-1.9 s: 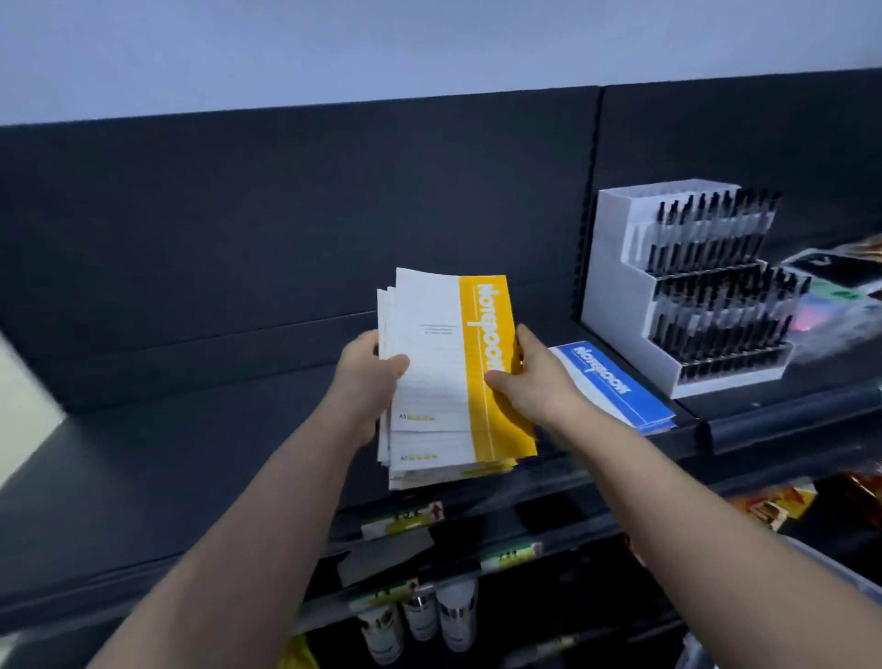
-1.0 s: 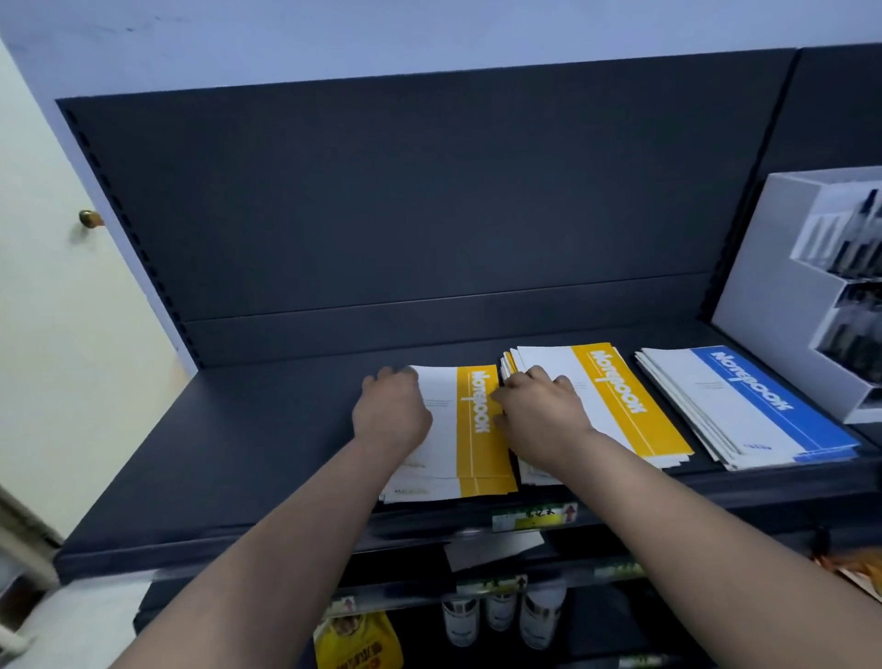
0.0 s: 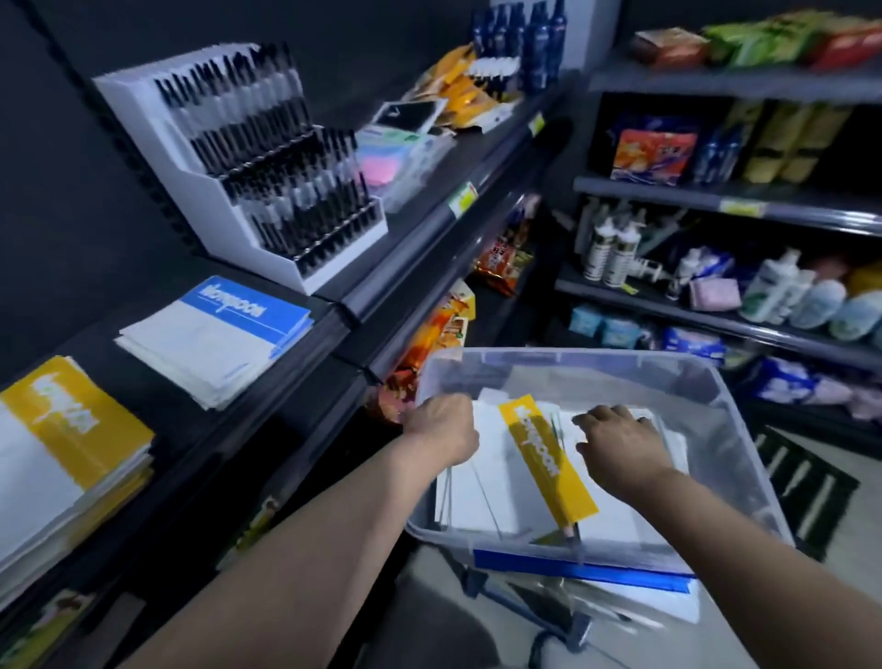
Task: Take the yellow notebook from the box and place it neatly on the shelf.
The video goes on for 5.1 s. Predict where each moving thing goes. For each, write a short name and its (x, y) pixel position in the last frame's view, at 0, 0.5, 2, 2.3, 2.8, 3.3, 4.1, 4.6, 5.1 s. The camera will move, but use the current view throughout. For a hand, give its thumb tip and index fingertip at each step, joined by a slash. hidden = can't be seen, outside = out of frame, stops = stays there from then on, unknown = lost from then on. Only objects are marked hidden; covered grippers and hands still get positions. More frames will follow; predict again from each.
bunch of yellow and white notebooks: (521, 469) (517, 465) (562, 470) (562, 474) (512, 434) (218, 384) outside outside outside
left hand: (471, 427)/(465, 410) (456, 465)/(455, 453) (496, 466)/(487, 456) (517, 472)/(513, 467) (475, 415)/(484, 398) (136, 392)/(131, 357) outside outside (432, 368)/(436, 354)
right hand: (578, 438)/(573, 415) (553, 472)/(565, 418) (597, 468)/(603, 462) (591, 476)/(598, 469) (567, 454)/(565, 429) (290, 401)/(283, 339) outside (89, 443)/(73, 426) (518, 392)/(500, 373)

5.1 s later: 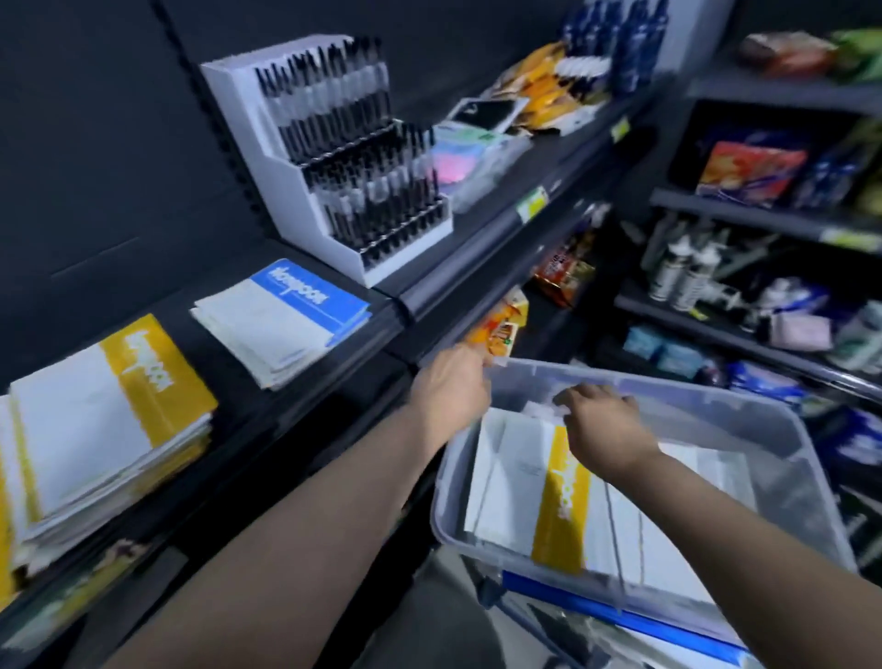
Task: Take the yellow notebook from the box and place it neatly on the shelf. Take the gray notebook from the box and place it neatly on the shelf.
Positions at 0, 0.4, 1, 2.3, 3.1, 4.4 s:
yellow and white notebook: (537, 490) (551, 487) (538, 478) outside outside hidden
left hand: (484, 377)/(489, 363) (499, 476)/(493, 466) (494, 463)/(490, 451) outside (54, 411)/(67, 373) (503, 499)/(495, 490)
right hand: (571, 414)/(553, 392) (605, 505)/(591, 483) (593, 484)/(598, 452) (53, 498)/(2, 476) (194, 464)/(163, 446) (608, 533)/(575, 491)

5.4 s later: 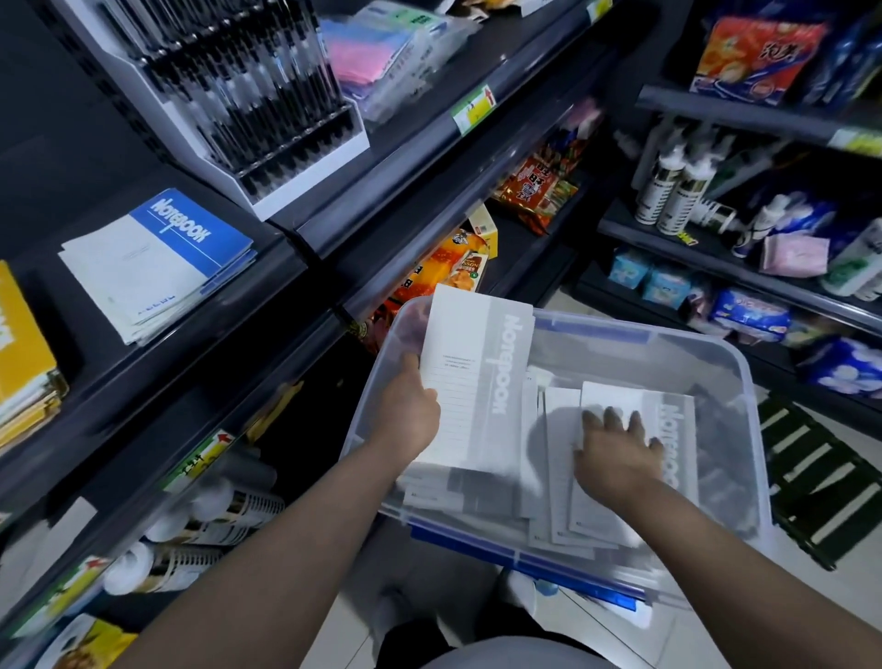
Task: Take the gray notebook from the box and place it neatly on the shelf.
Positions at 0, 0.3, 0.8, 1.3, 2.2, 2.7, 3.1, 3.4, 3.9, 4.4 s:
bunch of gray and white notebooks: (471, 379) (497, 382) (497, 405) (482, 412) (511, 374) (461, 369) (79, 417) outside outside outside
left hand: (426, 385)/(428, 363) (451, 387)/(456, 361) (449, 405)/(455, 391) (437, 411)/(446, 398) (469, 391)/(479, 373) (410, 377)/(400, 339) (24, 436)/outside outside outside outside
right hand: (586, 449)/(589, 410) (577, 496)/(566, 430) (608, 477)/(654, 428) (567, 481)/(634, 420) (620, 427)/(623, 355) (515, 367)/(516, 298) (211, 401)/(165, 288) outside outside outside

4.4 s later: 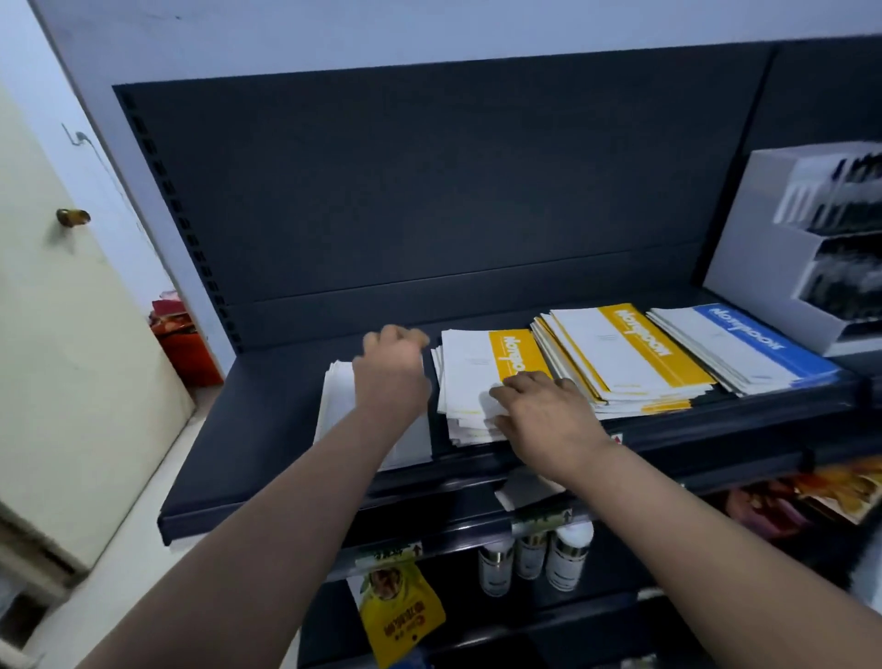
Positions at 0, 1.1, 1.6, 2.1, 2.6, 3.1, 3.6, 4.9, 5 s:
gray and white notebook: hidden outside outside outside outside outside outside (379, 388) (377, 396)
bunch of gray and white notebooks: hidden outside outside outside outside outside outside (534, 339) (515, 341)
left hand: (405, 372)/(420, 336) outside outside outside outside outside outside (347, 387)/(344, 342) (348, 401)/(340, 369)
right hand: (493, 411)/(490, 387) outside outside outside outside outside outside (571, 335)/(583, 270) (554, 337)/(561, 269)

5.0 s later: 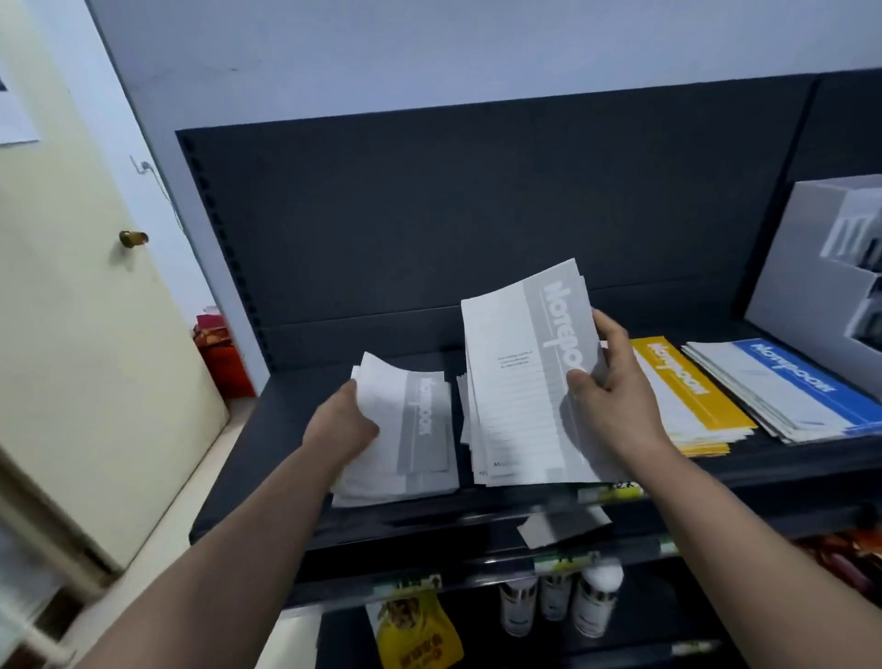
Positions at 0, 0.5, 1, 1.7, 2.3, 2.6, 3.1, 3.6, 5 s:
gray and white notebook: (400, 425) (350, 461) hidden hidden hidden hidden hidden hidden hidden
bunch of gray and white notebooks: (535, 379) (414, 395) (405, 452) stops
gray and white notebook: hidden hidden hidden outside outside outside outside outside (488, 380)
bunch of gray and white notebooks: outside outside outside outside outside outside outside outside (710, 461)
left hand: (371, 429)/(364, 396) (291, 410)/(289, 366) (357, 403)/(358, 368) outside outside outside outside outside (435, 379)/(430, 328)
right hand: (577, 374)/(583, 307) (442, 380)/(449, 336) (466, 422)/(457, 383) outside outside outside outside outside (725, 429)/(733, 360)

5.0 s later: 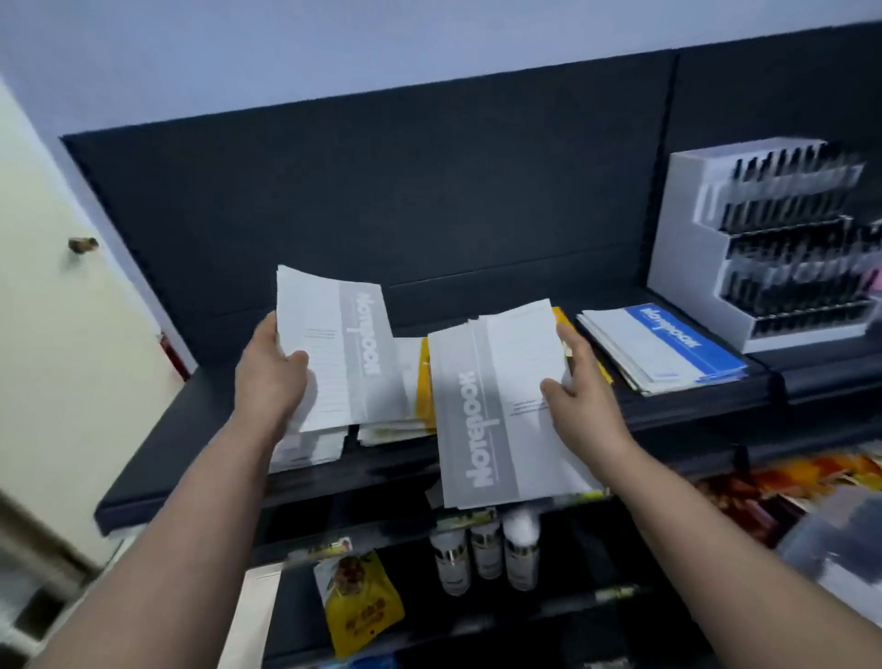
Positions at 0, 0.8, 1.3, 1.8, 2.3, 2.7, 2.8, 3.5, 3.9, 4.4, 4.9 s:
gray and white notebook: (339, 352) (225, 421) hidden hidden hidden hidden hidden hidden hidden hidden hidden
bunch of gray and white notebooks: (507, 407) (280, 385) (267, 413) stops
left hand: (292, 354)/(290, 309) (176, 393)/(187, 361) (197, 383)/(208, 351) (527, 382)/(543, 354) outside outside outside (849, 653)/(851, 635) outside/(816, 597) outside/(829, 643) outside
right hand: (549, 382)/(558, 320) (332, 365)/(347, 327) (328, 387)/(319, 361) (630, 480)/(627, 437) outside outside outside outside outside outside outside

